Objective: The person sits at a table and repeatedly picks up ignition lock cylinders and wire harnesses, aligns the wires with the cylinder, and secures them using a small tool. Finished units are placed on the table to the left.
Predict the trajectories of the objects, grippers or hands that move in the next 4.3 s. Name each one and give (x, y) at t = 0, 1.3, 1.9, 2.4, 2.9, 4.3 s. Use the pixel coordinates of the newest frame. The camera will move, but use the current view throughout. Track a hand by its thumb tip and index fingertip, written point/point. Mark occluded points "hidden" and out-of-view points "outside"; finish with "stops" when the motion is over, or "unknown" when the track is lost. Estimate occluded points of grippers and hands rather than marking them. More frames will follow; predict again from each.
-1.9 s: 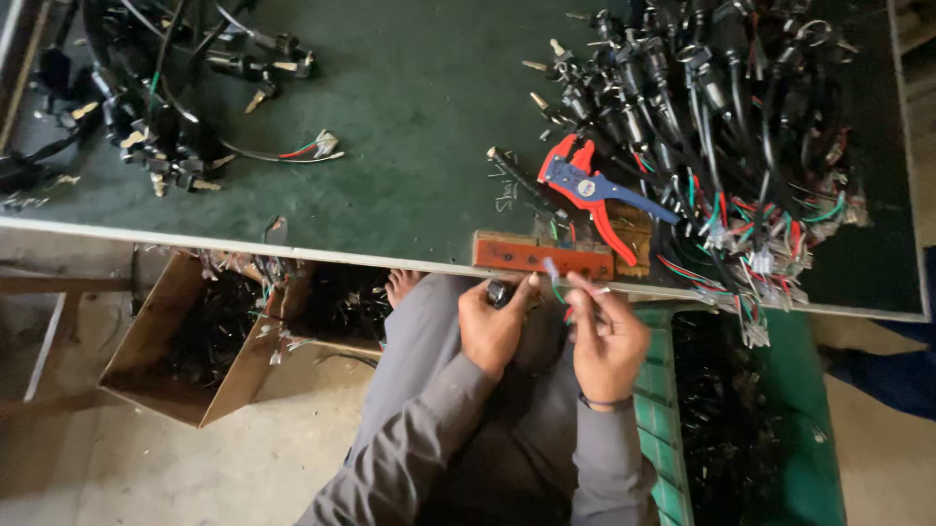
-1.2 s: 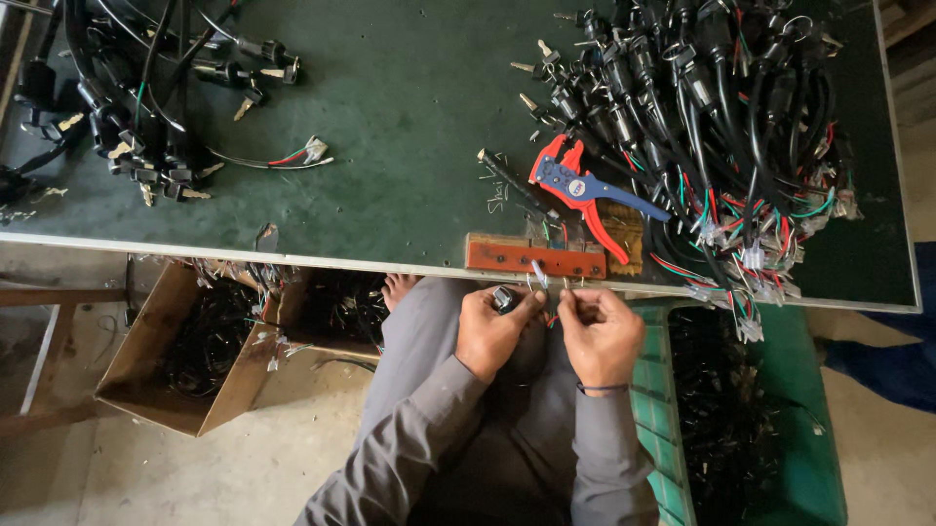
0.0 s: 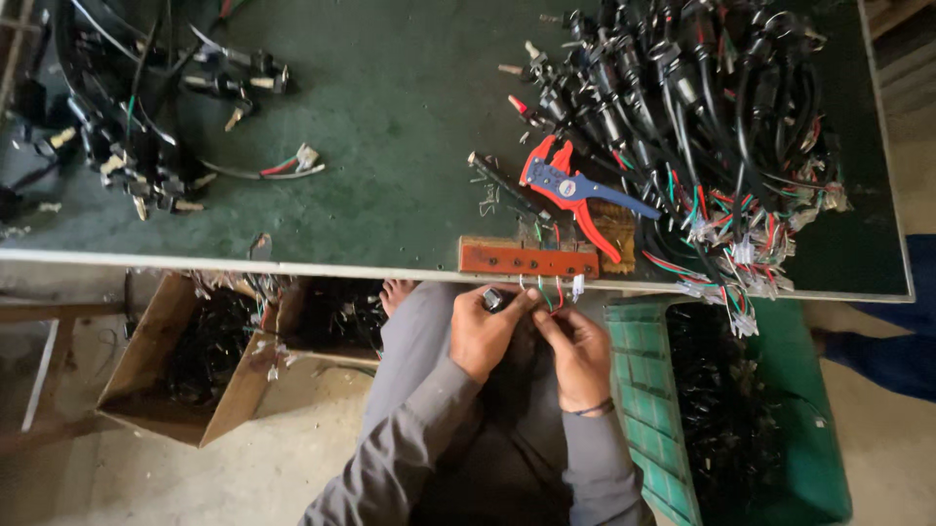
black ignition lock cylinder with wire harness: (500, 302) (543, 400) (551, 428) (542, 391) (548, 409) (645, 32)
pair of black-headed keys on a ring: hidden (578, 388) (584, 416) (643, 388) (595, 410) (583, 13)
left hand: (534, 291)/(528, 291) (539, 409)/(554, 379) (528, 425)/(542, 394) (536, 396)/(548, 356) (533, 405)/(549, 369) (352, 286)/(370, 278)
right hand: (538, 316)/(535, 316) (566, 394)/(564, 378) (573, 417)/(563, 386) (608, 373)/(615, 363) (564, 381)/(572, 380) (729, 230)/(755, 196)

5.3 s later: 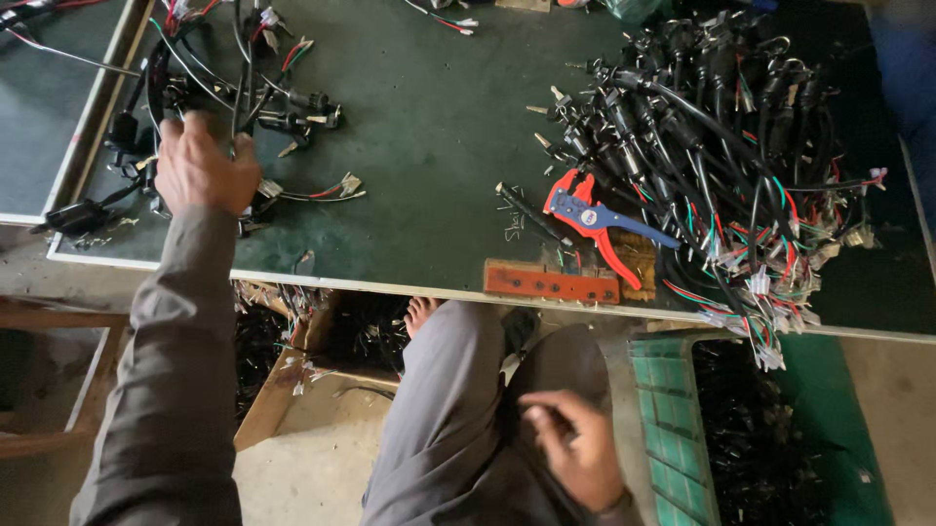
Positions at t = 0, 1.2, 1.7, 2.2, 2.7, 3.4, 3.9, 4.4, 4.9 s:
black ignition lock cylinder with wire harness: (197, 134) (429, 247) (522, 444) (505, 407) (502, 401) (500, 370) (514, 323) (510, 315) (518, 318)
left hand: (243, 142)/(217, 138) (442, 293)/(479, 276) (529, 478)/(539, 433) (540, 408)/(531, 378) (527, 394)/(531, 383) (535, 362)/(532, 364) (541, 317)/(536, 314) (536, 308)/(536, 308) (548, 310)/(547, 318)
right hand: (535, 410)/(524, 400) (559, 389)/(561, 363) (687, 409)/(647, 393) (526, 430)/(517, 428) (555, 413)/(555, 408) (561, 368)/(558, 372) (561, 315)/(566, 325) (566, 317)/(569, 306) (572, 316)/(580, 318)

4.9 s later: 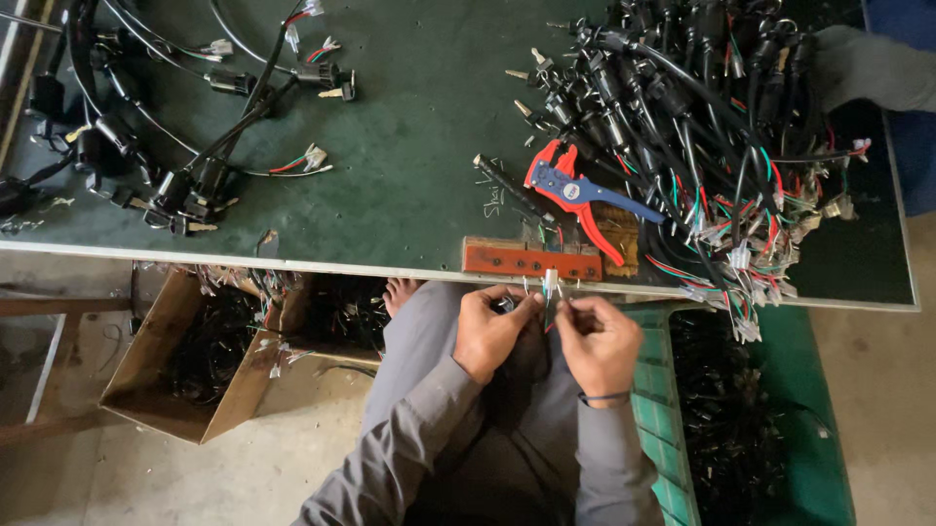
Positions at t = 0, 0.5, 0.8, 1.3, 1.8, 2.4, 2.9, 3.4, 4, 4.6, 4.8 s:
black ignition lock cylinder with wire harness: (505, 305) (506, 305) (504, 303) (503, 307) (503, 300) (557, 421) (546, 409) (542, 434) (495, 382) (524, 398) (527, 399)
pair of black-headed keys on a ring: hidden hidden hidden hidden hidden (595, 438) (579, 419) (587, 441) (657, 403) (595, 407) (598, 416)
left hand: (537, 297)/(535, 305) (538, 297)/(538, 307) (536, 293)/(536, 305) (535, 292)/(534, 304) (535, 287)/(532, 299) (556, 451)/(573, 410) (542, 427)/(548, 401) (532, 451)/(548, 421) (497, 402)/(514, 367) (528, 409)/(545, 377) (531, 409)/(548, 381)
right hand: (562, 303)/(570, 305) (557, 293)/(563, 294) (557, 281)/(563, 280) (575, 297)/(578, 299) (541, 317)/(539, 312) (573, 313)/(552, 312) (570, 420)/(563, 400) (580, 444)/(572, 429) (662, 413)/(657, 379) (592, 388)/(595, 374) (600, 397)/(602, 383)

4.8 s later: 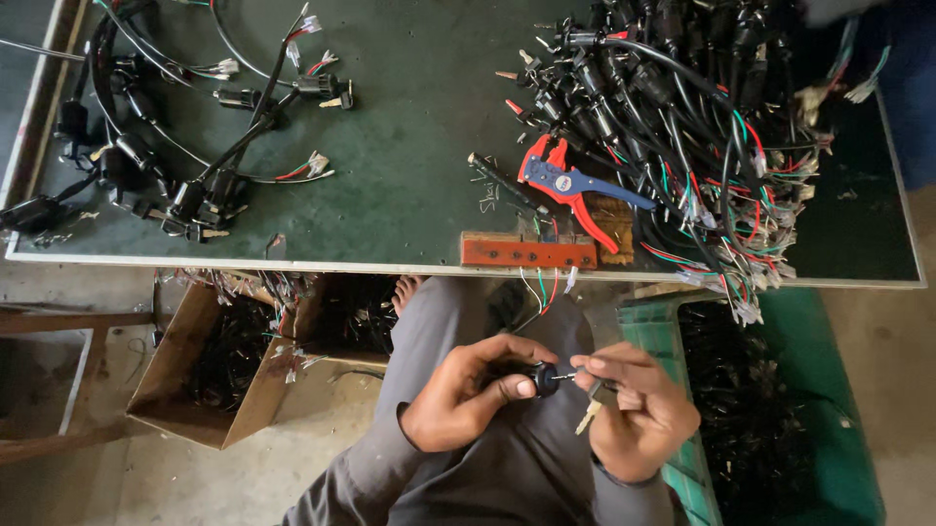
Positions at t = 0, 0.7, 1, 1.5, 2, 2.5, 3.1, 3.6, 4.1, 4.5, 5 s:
black ignition lock cylinder with wire harness: (526, 377) (564, 406) (538, 379) (652, 243) (775, 97) hidden hidden hidden hidden hidden hidden
black ignition lock cylinder with wire harness: outside outside outside outside outside outside outside (592, 294) (469, 441) (494, 415) (470, 399)
pair of black-headed keys on a ring: (597, 392) (620, 399) hidden hidden hidden hidden hidden hidden hidden hidden hidden
left hand: (531, 386)/(546, 360) (570, 437)/(574, 392) (524, 390)/(508, 331) (477, 360)/(472, 322) (468, 336)/(472, 309) (448, 56)/(463, 19) (438, 28)/(426, 13) (631, 289)/(644, 256) (484, 459)/(488, 405) (519, 432)/(528, 381) (515, 390)/(513, 376)
right hand: (599, 374)/(598, 358) (648, 391)/(616, 372) (641, 414)/(643, 398) (750, 234)/(752, 215) (757, 106)/(759, 92) (679, 121)/(715, 88) (695, 264)/(745, 236) (572, 315)/(563, 281) (718, 399)/(687, 394) (552, 395)/(543, 394) (549, 395)/(542, 391)

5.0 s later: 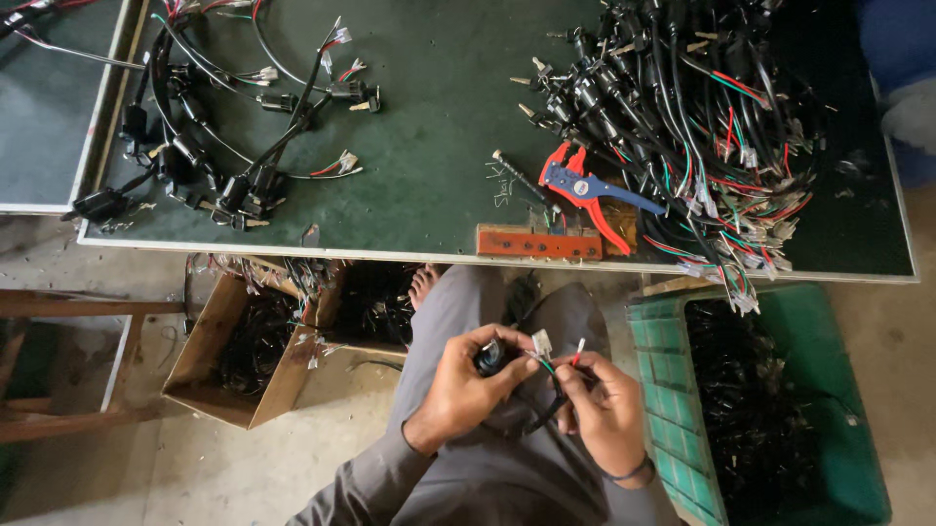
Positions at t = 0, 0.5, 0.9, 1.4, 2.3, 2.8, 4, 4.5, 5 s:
black ignition lock cylinder with wire harness: (494, 358) (494, 358) (500, 324) (502, 274) (509, 277) (512, 270) (510, 266) (513, 262) (585, 402)
left hand: (532, 365)/(530, 353) (535, 359)/(530, 355) (543, 333)/(542, 328) (539, 281)/(538, 282) (546, 283)/(548, 292) (548, 277)/(549, 288) (546, 271)/(545, 283) (549, 269)/(549, 281) (593, 442)/(618, 429)
right hand: (564, 372)/(557, 369) (544, 377)/(540, 372) (546, 340)/(542, 336) (558, 286)/(566, 292) (564, 272)/(570, 267) (568, 278)/(576, 286) (582, 277)/(586, 277) (562, 301)/(557, 303) (566, 285)/(561, 285)

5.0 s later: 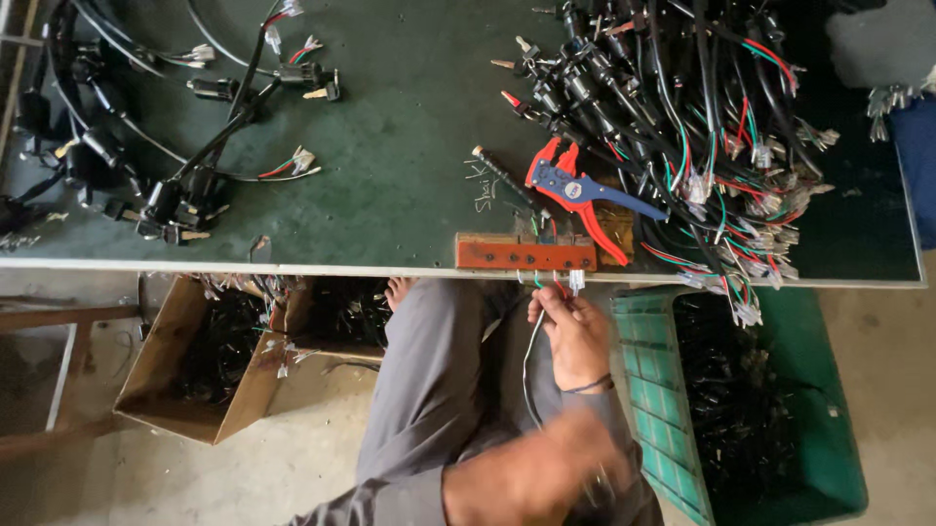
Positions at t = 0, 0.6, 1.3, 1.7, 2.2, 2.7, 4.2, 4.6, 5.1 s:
black ignition lock cylinder with wire harness: (578, 468) (524, 378) (523, 381) (502, 385) (511, 376) (515, 384) (545, 420) (468, 412) (586, 61)
pair of black-headed keys on a ring: (601, 484) (556, 383) (564, 379) (697, 380) (572, 399) (564, 394) (590, 420) hidden hidden
left hand: (582, 490)/(611, 479) (522, 404)/(531, 364) (526, 406)/(528, 370) (516, 404)/(527, 369) (514, 398)/(531, 359) (522, 403)/(541, 365) (547, 452)/(562, 405) (438, 425)/(437, 383) (405, 326)/(405, 263)
right hand: (548, 295)/(542, 294) (550, 390)/(544, 398) (552, 392)/(548, 377) (698, 391)/(684, 377) (579, 398)/(574, 380) (573, 410)/(560, 387) (611, 392)/(569, 385) (531, 461)/(540, 443) (729, 207)/(739, 187)

